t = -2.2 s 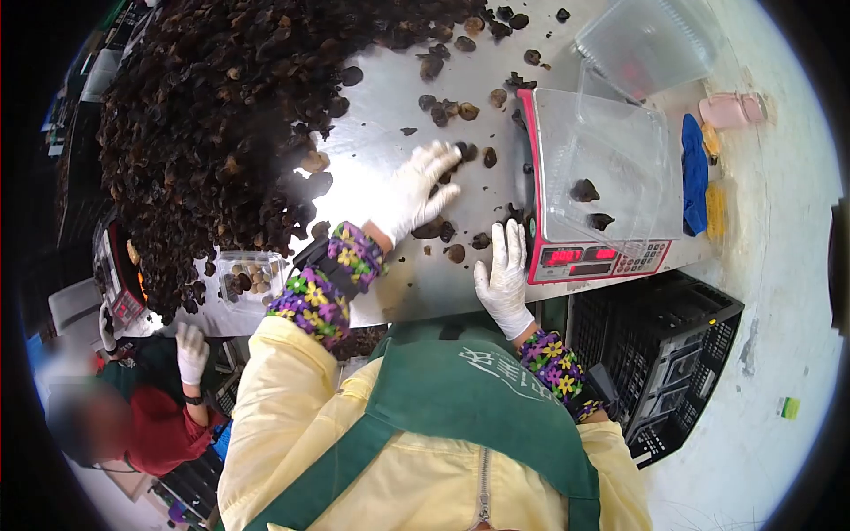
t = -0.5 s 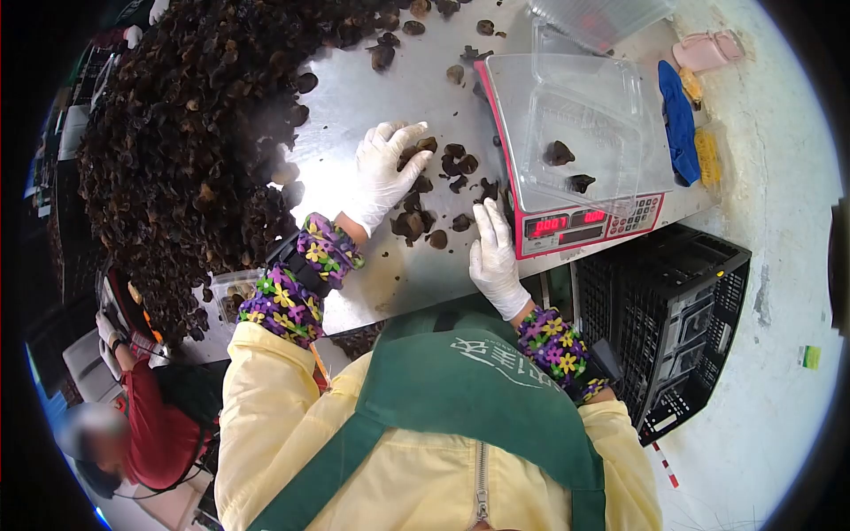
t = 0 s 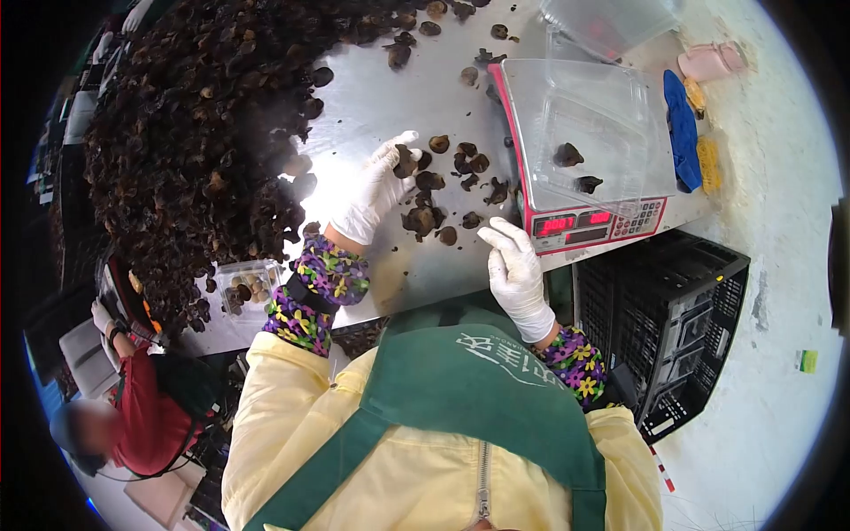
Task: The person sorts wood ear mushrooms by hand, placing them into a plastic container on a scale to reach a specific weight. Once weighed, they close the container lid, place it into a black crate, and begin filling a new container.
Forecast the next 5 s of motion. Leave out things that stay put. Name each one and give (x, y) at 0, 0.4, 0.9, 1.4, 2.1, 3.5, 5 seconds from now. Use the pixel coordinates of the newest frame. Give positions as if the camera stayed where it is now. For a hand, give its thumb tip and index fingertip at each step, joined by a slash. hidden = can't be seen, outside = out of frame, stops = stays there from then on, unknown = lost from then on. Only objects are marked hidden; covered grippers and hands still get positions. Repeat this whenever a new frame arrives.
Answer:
few wood ear mushrooms: (406, 161) (400, 175) (427, 130) (540, 136) (588, 163) (588, 163) hidden
left hand: (397, 145)/(407, 133) (392, 138)/(412, 143) (443, 133)/(438, 125) (544, 134)/(546, 125) (424, 155)/(423, 143) (444, 148)/(439, 140) (456, 260)/(414, 212)
right hand: (494, 251)/(485, 230) (482, 253)/(471, 235) (501, 261)/(494, 242) (559, 257)/(552, 239) (604, 244)/(600, 230) (580, 255)/(576, 243) (443, 198)/(431, 176)

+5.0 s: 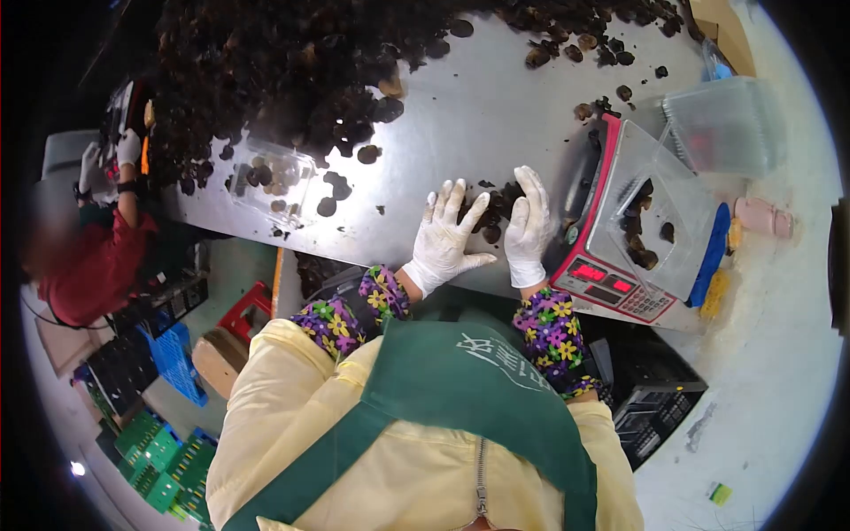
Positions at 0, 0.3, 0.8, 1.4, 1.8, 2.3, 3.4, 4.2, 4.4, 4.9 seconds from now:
bunch of mushroom scraps: (494, 212) (493, 200) (315, 266) hidden hidden hidden hidden hidden hidden hidden
left hand: (490, 256)/(484, 194) (500, 199)/(494, 164) (318, 260)/(304, 246) (225, 51)/(211, 60) (299, 10)/(287, 26) (491, 58)/(449, 38) outside (399, 89)/(367, 43) (451, 134)/(441, 89) (418, 221)/(399, 190)
right hand: (521, 197)/(519, 173) (500, 194)/(498, 171) (310, 265)/(303, 235) (401, 135)/(392, 107) (478, 162)/(493, 125) (484, 164)/(511, 123) (471, 168)/(504, 129) (529, 183)/(526, 152) (483, 156)/(484, 110) (520, 237)/(529, 206)

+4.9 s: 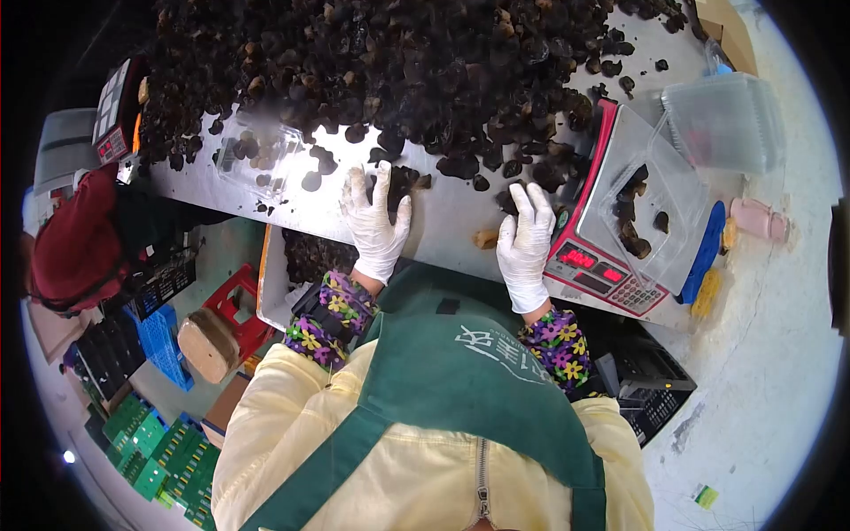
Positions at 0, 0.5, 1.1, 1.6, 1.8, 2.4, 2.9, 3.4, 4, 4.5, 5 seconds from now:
light brown mushroom piece: (486, 239) (467, 243) (413, 230) hidden hidden hidden hidden hidden hidden hidden hidden
handful of wood ear mushrooms: hidden hidden hidden hidden hidden (505, 178) (516, 197) (503, 204) (484, 212) (496, 226) (492, 222)
handful of wood ear mushrooms: hidden hidden hidden hidden (470, 194) (470, 194) (469, 197) (426, 204) (421, 207) (423, 213) (423, 187)
left hand: (403, 199)/(385, 166) (469, 249)/(471, 225) (411, 235)/(407, 214) (373, 225)/(352, 190) (413, 218)/(414, 189) (418, 229)/(411, 199) (467, 208)/(469, 191) (443, 217)/(423, 168) (442, 212)/(446, 200) (438, 230)/(439, 210) (438, 202)/(443, 189)
right hand: (508, 219)/(518, 187) (470, 252)/(469, 236) (431, 237)/(424, 221) (453, 176)/(448, 166) (464, 233)/(459, 224) (458, 256)/(460, 228) (520, 222)/(528, 193) (489, 210)/(514, 170) (478, 228)/(486, 207) (473, 238)/(484, 219) (480, 226)/(486, 214)

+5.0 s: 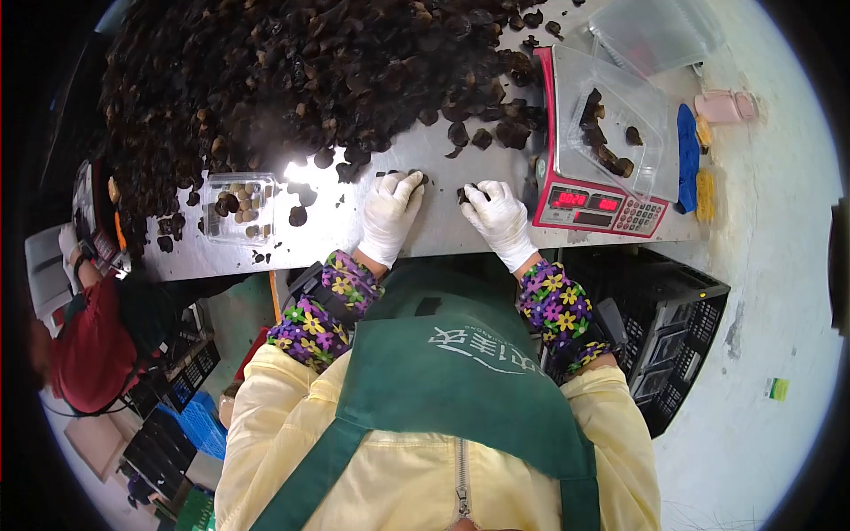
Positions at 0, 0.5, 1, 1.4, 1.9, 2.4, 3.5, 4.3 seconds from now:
handful of wood ear mushrooms: (475, 195) (591, 183) (652, 137) (615, 138) (615, 138) (615, 138) (615, 138) hidden
handful of wood ear mushrooms: (401, 186) (401, 202) (426, 199) (445, 204) (416, 206) (429, 192) (419, 202) (636, 142)
left hand: (419, 193)/(419, 179) (427, 212)/(421, 189) (447, 200)/(449, 186) (467, 220)/(459, 193) (444, 222)/(438, 203) (453, 213)/(445, 189) (439, 194)/(437, 178) (646, 147)/(656, 133)
right hand: (466, 202)/(467, 188) (626, 146)/(588, 136) (663, 126)/(656, 118) (583, 159)/(582, 143) (452, 143)/(452, 137) (363, 233)/(350, 215) (630, 145)/(633, 139) (668, 187)/(671, 175)

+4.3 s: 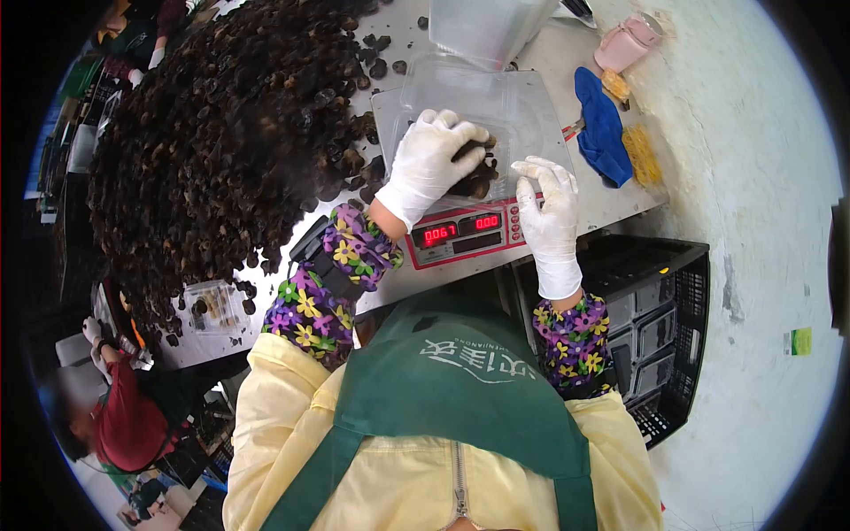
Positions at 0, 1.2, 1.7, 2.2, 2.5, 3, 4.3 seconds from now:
small handful of wood ear mushrooms: (368, 179) (374, 204) (354, 244) (364, 241) (370, 256) (445, 151) (448, 157)
left hand: (474, 153)/(479, 131) (389, 209)/(373, 177) (344, 261)/(330, 244) (385, 250)/(363, 211) (375, 261)/(374, 238) (453, 172)/(448, 105) (461, 179)/(451, 136)
right hand: (522, 181)/(519, 166) (497, 162)/(494, 141) (470, 245)/(456, 232) (431, 266)/(417, 256) (457, 252)/(446, 242) (529, 217)/(524, 204) (522, 183)/(516, 165)

